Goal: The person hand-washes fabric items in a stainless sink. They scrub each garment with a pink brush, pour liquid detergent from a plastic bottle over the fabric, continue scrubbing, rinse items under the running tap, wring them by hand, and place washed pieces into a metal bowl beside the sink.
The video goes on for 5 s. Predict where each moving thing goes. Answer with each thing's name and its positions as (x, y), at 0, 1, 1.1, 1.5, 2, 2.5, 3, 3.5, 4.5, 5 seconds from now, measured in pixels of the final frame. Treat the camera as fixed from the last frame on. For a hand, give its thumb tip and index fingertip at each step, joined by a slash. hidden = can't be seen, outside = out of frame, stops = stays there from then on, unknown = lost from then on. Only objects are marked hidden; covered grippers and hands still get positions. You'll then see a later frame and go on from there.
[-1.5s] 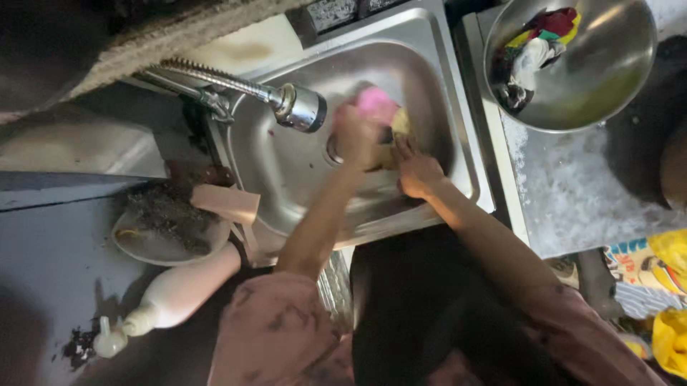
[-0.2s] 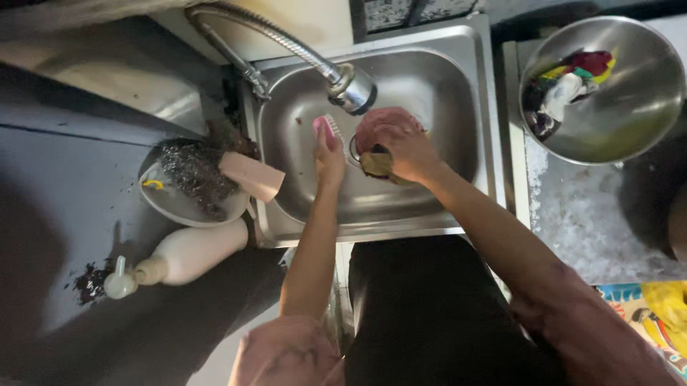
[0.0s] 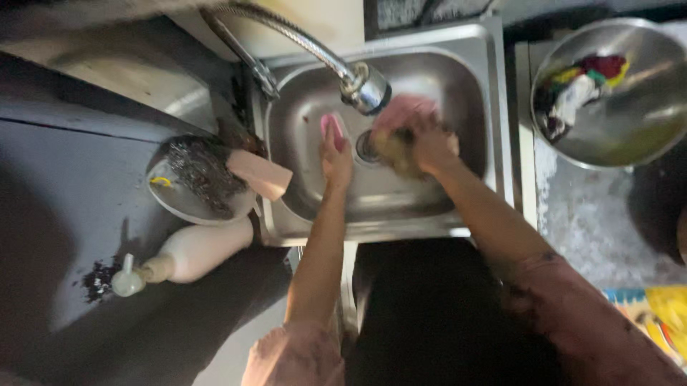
pink scrub brush: (332, 131) (405, 113) (404, 129) (380, 107) (375, 95) (327, 126) (380, 126) (331, 163) stops
pink and yellow cloth: (404, 133) (403, 148) (394, 145) (399, 146) (393, 145) (391, 144) (412, 146) (405, 168) (429, 155) (422, 134)
chrome flexible faucet spray head: (366, 89) (366, 89) (366, 89) (366, 89) (366, 89) (366, 89) (366, 89) (350, 84) (359, 91) (359, 91)
chrome tap lever: (269, 90) (269, 90) (269, 90) (269, 90) (269, 90) (269, 90) (269, 90) (265, 100) (258, 104) (258, 104)
left hand: (349, 137)/(330, 116) (400, 119)/(399, 116) (395, 122)/(393, 119) (386, 120)/(385, 117) (384, 116)/(379, 105) (339, 125)/(323, 107) (376, 139)/(373, 125) (265, 86)/(253, 89) (409, 115)/(412, 106) (405, 88)/(404, 92)
right hand: (403, 145)/(405, 113) (411, 197)/(413, 161) (413, 199)/(413, 163) (414, 189)/(414, 162) (412, 192)/(413, 162) (402, 168)/(391, 151) (423, 183)/(420, 151) (345, 101)/(349, 49) (408, 155)/(413, 130) (405, 126)/(395, 125)

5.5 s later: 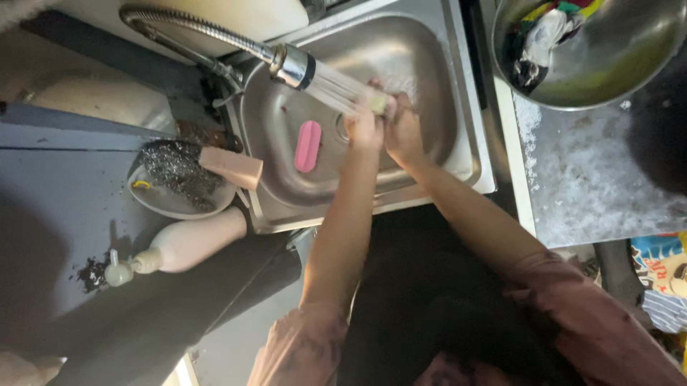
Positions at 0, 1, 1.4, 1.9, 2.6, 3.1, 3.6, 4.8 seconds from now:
pink scrub brush: (308, 146) (308, 146) (310, 136) (387, 98) (400, 116) (323, 99) (370, 125) (368, 77)
pink and yellow cloth: (381, 106) (388, 132) (368, 120) (381, 114) (374, 112) (375, 127) (400, 134) (390, 126)
left hand: (365, 76)/(364, 69) (377, 114)/(367, 110) (328, 140)/(297, 113) (389, 104)/(372, 79) (384, 110)/(375, 83) (340, 93)/(327, 80) (373, 137)/(378, 123) (380, 103)/(374, 84)
right hand: (386, 98)/(387, 100) (398, 128)/(403, 116) (373, 125)/(365, 124) (415, 164)/(415, 163) (408, 158)/(408, 153) (402, 164)/(407, 160) (419, 149)/(422, 139) (413, 167)/(417, 160)

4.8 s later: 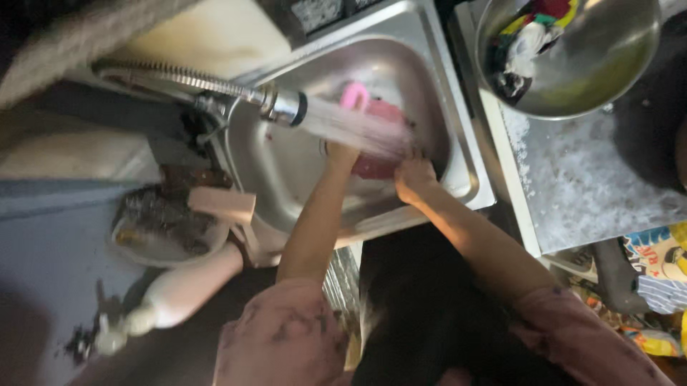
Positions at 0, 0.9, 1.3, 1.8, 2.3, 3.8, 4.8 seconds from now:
pink scrub brush: (353, 99) (374, 98) (311, 131) (380, 110) (355, 88) (323, 100) (381, 105)
pink and yellow cloth: (378, 142) (384, 142) (374, 147) (390, 130) (385, 135) (380, 133) (390, 145)
left hand: (365, 120)/(357, 102) (367, 100)/(362, 89) (326, 137)/(315, 123) (366, 133)/(365, 117) (367, 113)/(362, 99) (331, 111)/(327, 101) (371, 117)/(369, 110)
right hand: (403, 179)/(407, 172) (400, 181)/(401, 175) (384, 166)/(367, 144) (403, 168)/(402, 149) (404, 169)/(403, 150) (383, 161)/(376, 149) (407, 170)/(409, 165)

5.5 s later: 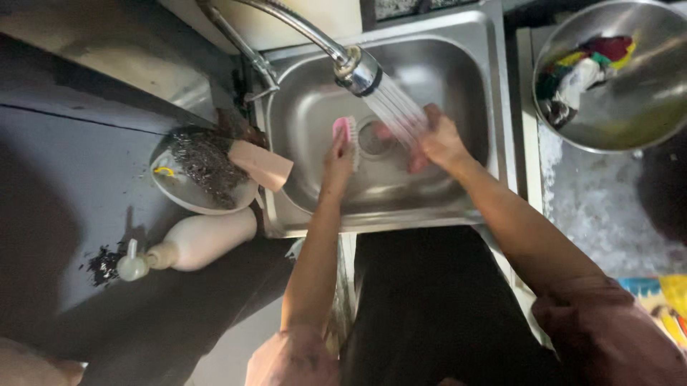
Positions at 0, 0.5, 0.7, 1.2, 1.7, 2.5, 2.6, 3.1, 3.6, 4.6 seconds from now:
pink scrub brush: (346, 139) (383, 118) (432, 147) (441, 137) (418, 101) (330, 137) stops
pink and yellow cloth: (413, 139) (425, 141) (427, 134) (418, 126) (421, 139) (414, 152) (414, 151) (403, 124) (424, 132) (621, 78)
left hand: (353, 138)/(343, 119) (391, 137)/(386, 133) (417, 150)/(431, 138) (419, 138)/(423, 128) (410, 115)/(409, 111) (395, 123)/(405, 124) (395, 105)/(408, 101) (412, 108)/(407, 93) (456, 141)/(453, 136) (359, 141)/(336, 116)
right hand: (415, 127)/(419, 121) (438, 173)/(434, 159) (435, 191)/(435, 189) (431, 185)/(432, 179) (430, 188)/(433, 180) (421, 151)/(417, 135) (418, 154)/(411, 132) (399, 122)/(399, 112) (397, 100)/(402, 99) (630, 48)/(658, 34)

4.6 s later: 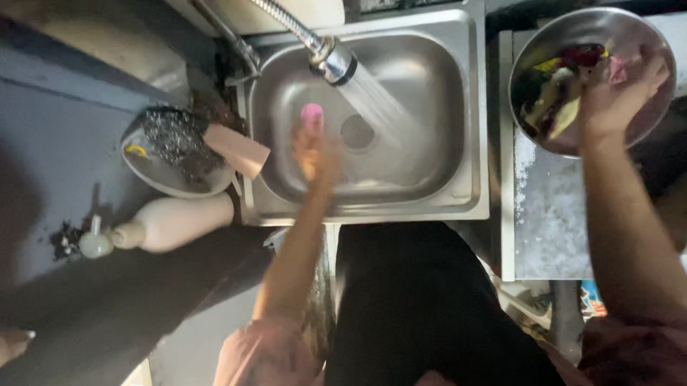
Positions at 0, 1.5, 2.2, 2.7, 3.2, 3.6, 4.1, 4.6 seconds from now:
pink and yellow cloth: (596, 86) (467, 66) (457, 21) stops
black and white cloth: (547, 99) (547, 99) (532, 99) (463, 74) outside stops
red, yellow and green cloth: (577, 58) (577, 58) (577, 58) (577, 58) (577, 58) (561, 114) (380, 129) (377, 119)
left hand: (341, 134)/(318, 107) (460, 69)/(453, 57) (398, 144)/(402, 146) (387, 116)/(387, 105) (365, 154)/(369, 150) (377, 146)/(381, 144) (364, 105)/(352, 93) (360, 105)/(369, 94)
right hand: (606, 56)/(634, 45) (496, 93)/(493, 55) (541, 113)/(537, 77) (478, 84)/(483, 42) (494, 33)/(493, 1) (559, 133)/(575, 111) (386, 124)/(399, 112) (382, 124)/(384, 101)

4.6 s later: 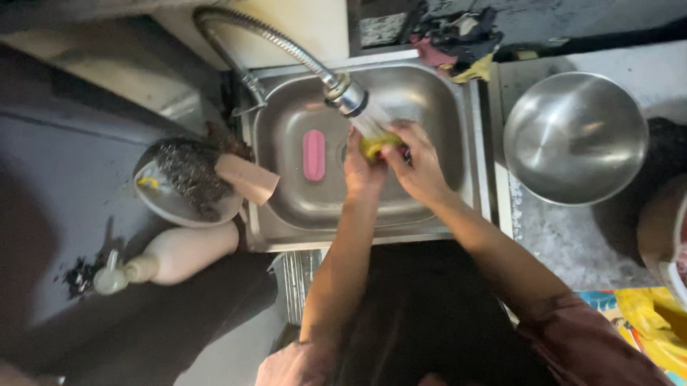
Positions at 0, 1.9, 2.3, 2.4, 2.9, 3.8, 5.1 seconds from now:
pink scrub brush: (313, 154) (313, 154) (313, 154) (319, 152) (354, 143) (389, 125) (347, 212)
red, yellow and green cloth: (381, 146) (421, 159) (441, 26) (456, 27) stops
left hand: (359, 131)/(367, 121) (395, 180)/(387, 162) (334, 167)/(315, 144) (329, 169)/(305, 140) (365, 147)/(357, 140) (362, 135)/(362, 131) (342, 194)/(342, 179)
right hand: (385, 150)/(386, 128) (435, 164)/(441, 148) (473, 54)/(459, 13) (473, 60)/(464, 13) (425, 145)/(418, 136) (444, 173)/(437, 165) (353, 215)/(346, 182)

